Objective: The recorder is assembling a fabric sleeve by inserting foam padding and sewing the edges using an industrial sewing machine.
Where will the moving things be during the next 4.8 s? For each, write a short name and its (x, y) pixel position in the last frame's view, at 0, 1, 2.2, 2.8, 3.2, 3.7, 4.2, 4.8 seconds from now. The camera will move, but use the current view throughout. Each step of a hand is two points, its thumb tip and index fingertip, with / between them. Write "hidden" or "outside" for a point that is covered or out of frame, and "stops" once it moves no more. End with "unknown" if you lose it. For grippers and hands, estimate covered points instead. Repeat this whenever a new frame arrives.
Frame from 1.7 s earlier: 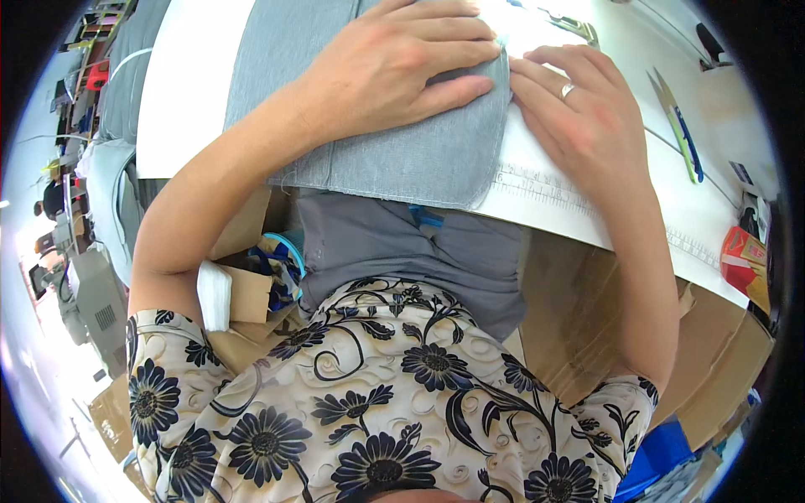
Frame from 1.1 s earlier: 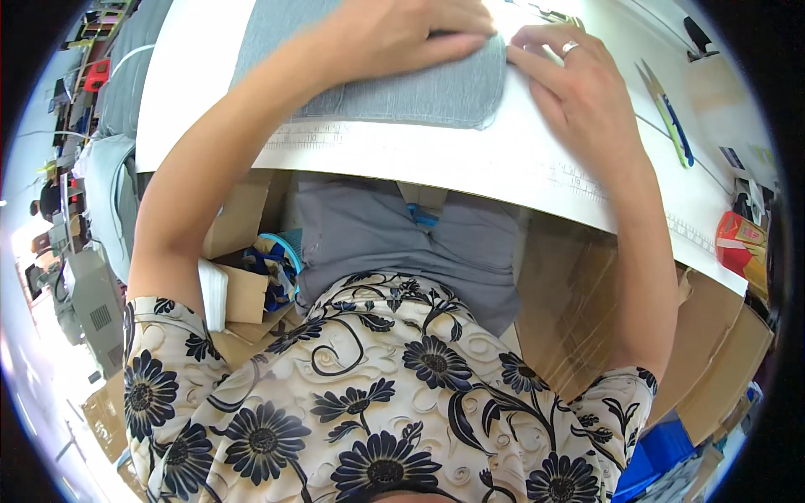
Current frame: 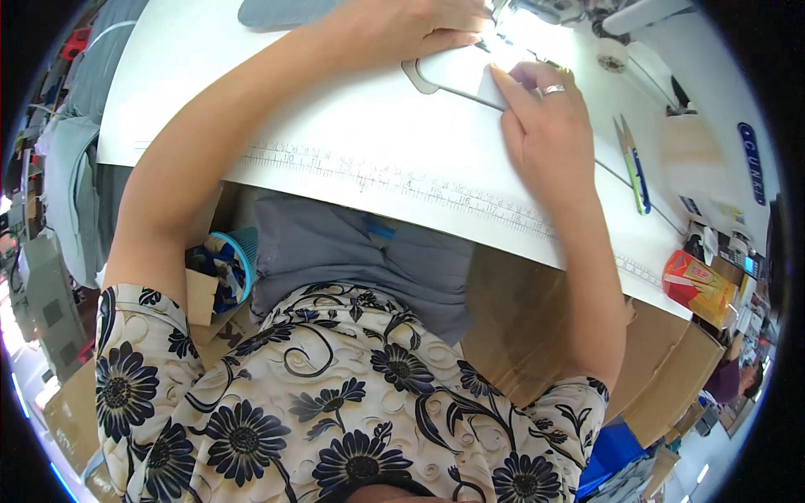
gray padded fabric sleeve: (321, 10) (114, 192) (197, 229) (247, 211) (245, 182) (219, 184) (183, 221) (159, 236)
left hand: (474, 40)/(479, 23) (27, 270)/(36, 239) (156, 257)/(173, 236) (185, 261)/(190, 239) (175, 247)/(174, 220) (158, 255)/(158, 228) (106, 238)/(79, 220) (250, 270)/(252, 213)
right hand: (509, 106)/(496, 77) (385, 205)/(341, 166) (243, 314)/(247, 317) (290, 299)/(287, 291) (306, 284)/(301, 278) (295, 299)/(291, 289) (253, 299)/(248, 289) (311, 359)/(299, 356)

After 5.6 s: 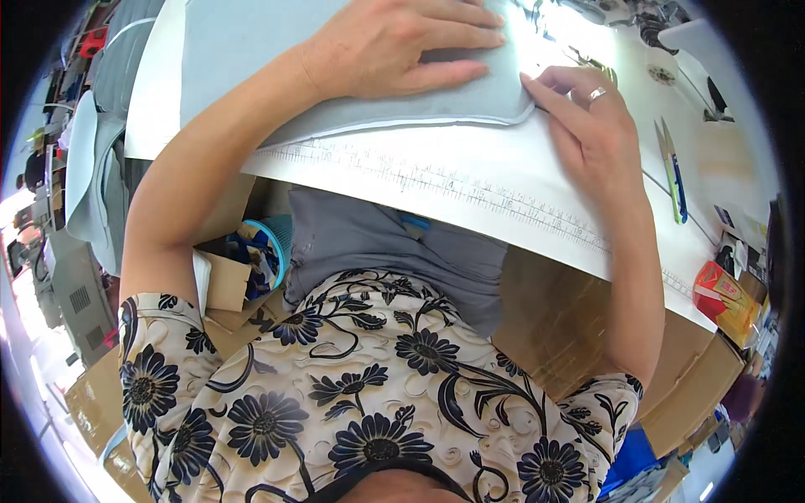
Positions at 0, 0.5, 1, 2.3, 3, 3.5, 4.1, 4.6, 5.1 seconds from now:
gray padded fabric sleeve: (346, 50) (352, 45) (360, 35) (367, 10) (332, 22) (341, 26) (334, 36) (294, 36) (269, 30)
left hand: (471, 65)/(493, 35) (471, 62)/(489, 32) (478, 58)/(496, 28) (506, 70)/(524, 41) (509, 55)/(509, 27) (518, 68)/(520, 41) (514, 93)/(523, 62) (519, 71)/(522, 47) (509, 34)/(515, 12)
right hand: (548, 107)/(530, 86) (545, 116)/(534, 104) (551, 110)/(539, 93) (559, 114)/(546, 87) (556, 106)/(545, 76) (552, 114)/(543, 87) (560, 115)/(539, 88) (559, 101)/(539, 73) (556, 89)/(533, 60)

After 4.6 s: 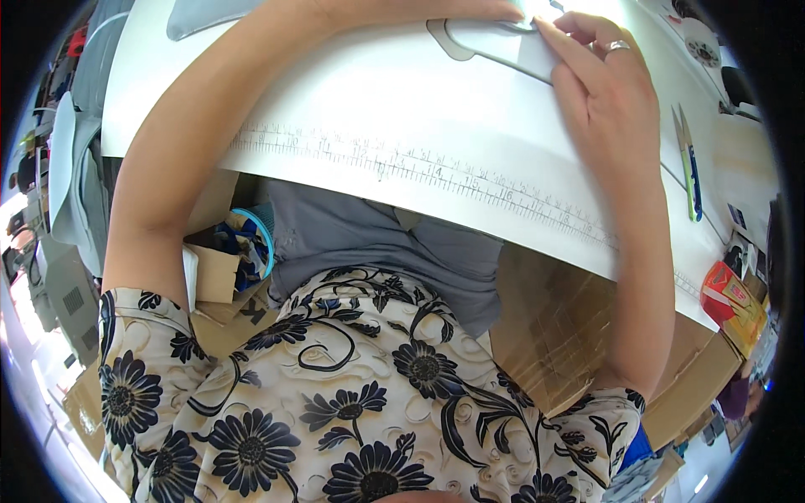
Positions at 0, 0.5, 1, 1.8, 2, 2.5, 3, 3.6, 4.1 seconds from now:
gray padded fabric sleeve: (220, 10) (198, 10) (229, 0) outside (146, 64) (154, 198) (136, 177) (193, 248) (198, 245)
left hand: (513, 16)/outside outside outside outside (246, 115)/(261, 49) (191, 263)/(199, 244) (125, 173)/(124, 170) (194, 187)/(182, 177) (193, 161)/(184, 158)
right hand: (568, 55)/(539, 21) (563, 40)/(530, 5) (557, 39)/(534, 6) (571, 48)/(550, 14) (555, 75)/(522, 41) (355, 199)/(307, 162) (336, 201)/(301, 154) (267, 278)/(258, 262) (270, 296)/(269, 293)

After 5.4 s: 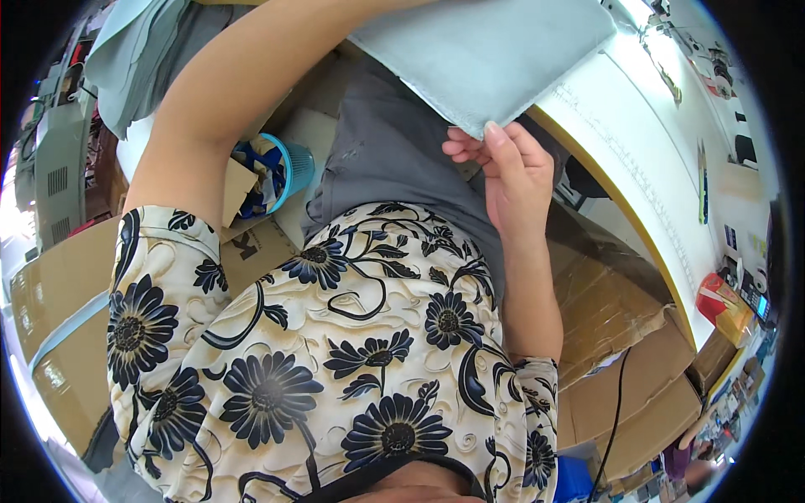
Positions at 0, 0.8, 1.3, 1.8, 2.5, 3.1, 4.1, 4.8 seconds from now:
gray padded fabric sleeve: (478, 44) (496, 77) (514, 66) (544, 33) outside (451, 44) (450, 36) (458, 21)
left hand: outside (560, 66)/(578, 52) (567, 82)/(596, 72) (530, 113)/(580, 104) (529, 57)/(564, 16) (516, 124)/(520, 97) (526, 131)/(529, 118) (532, 111)/(534, 107)
right hand: (490, 128)/(466, 122) (532, 149)/(522, 132) (557, 185)/(558, 157) (664, 111)/(664, 81) (471, 181)/(456, 153) (550, 128)/(526, 114) stops

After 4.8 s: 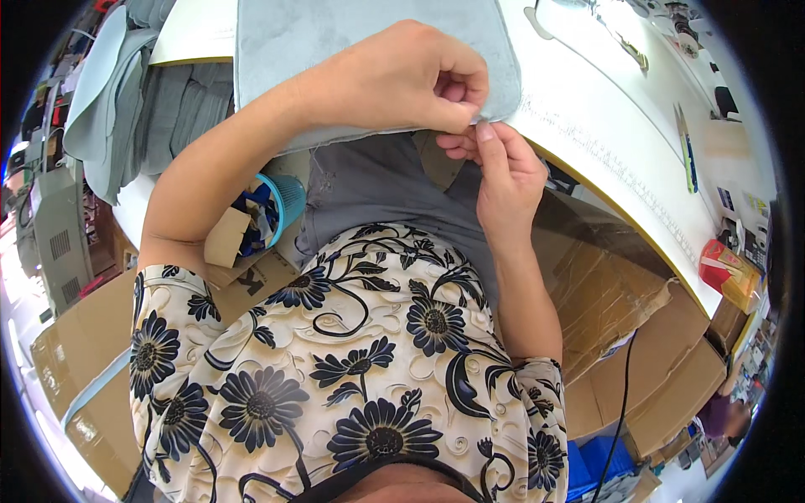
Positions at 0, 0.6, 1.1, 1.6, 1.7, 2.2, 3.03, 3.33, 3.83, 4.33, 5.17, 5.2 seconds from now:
gray padded fabric sleeve: (375, 48) (392, 9) (387, 18) outside outside outside outside outside outside hidden hidden hidden
light gray fabric panel: (98, 82) (98, 82) (98, 82) (98, 82) (98, 82) (98, 82) (98, 82) (98, 82) (98, 82) (98, 82) outside outside
left hand: (454, 115)/(456, 110) (482, 72)/(518, 61) (545, 33)/(575, 16) (620, 16)/outside (625, 22)/(621, 3) (625, 9)/outside outside (156, 69)/outside outside unknown
right hand: (484, 127)/(462, 122) (561, 75)/(559, 63) (597, 67)/(577, 35) (637, 41)/(626, 19) (638, 46)/(629, 24) (639, 38)/(633, 25) (637, 33)/outside (622, 42)/(600, 7) (610, 41)/(582, 6) outside (571, 44)/(535, 8) (555, 52)/(518, 13)

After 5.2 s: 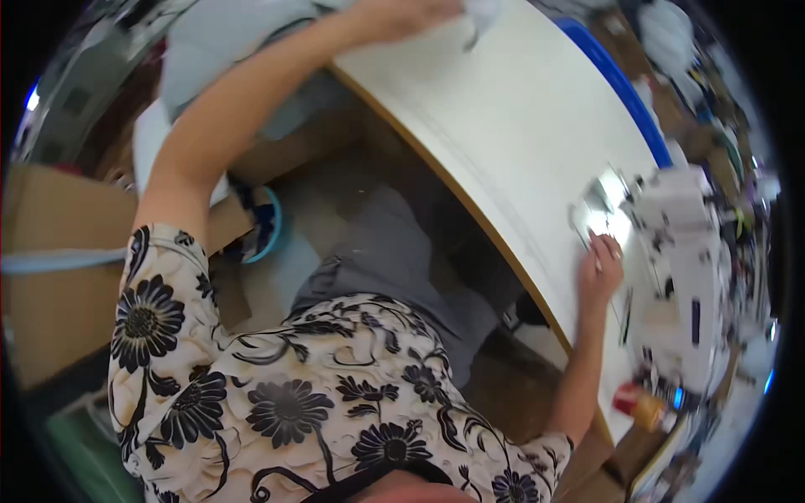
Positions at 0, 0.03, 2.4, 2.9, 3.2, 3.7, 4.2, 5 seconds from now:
light gray fabric panel: (428, 10) (435, 27) (486, 223) stops
white foam sheet: hidden hidden hidden (540, 180) (542, 172) (544, 166) (540, 187) (491, 145)
left hand: (451, 0)/outside (485, 48)/(480, 42) unknown
right hand: (602, 264)/(599, 247) (596, 265)/(594, 247) (503, 218)/(503, 206) (553, 265)/(564, 254) (553, 251)/(563, 242) (552, 244)/(563, 234) (554, 253)/(563, 242) (535, 254)/(543, 238)

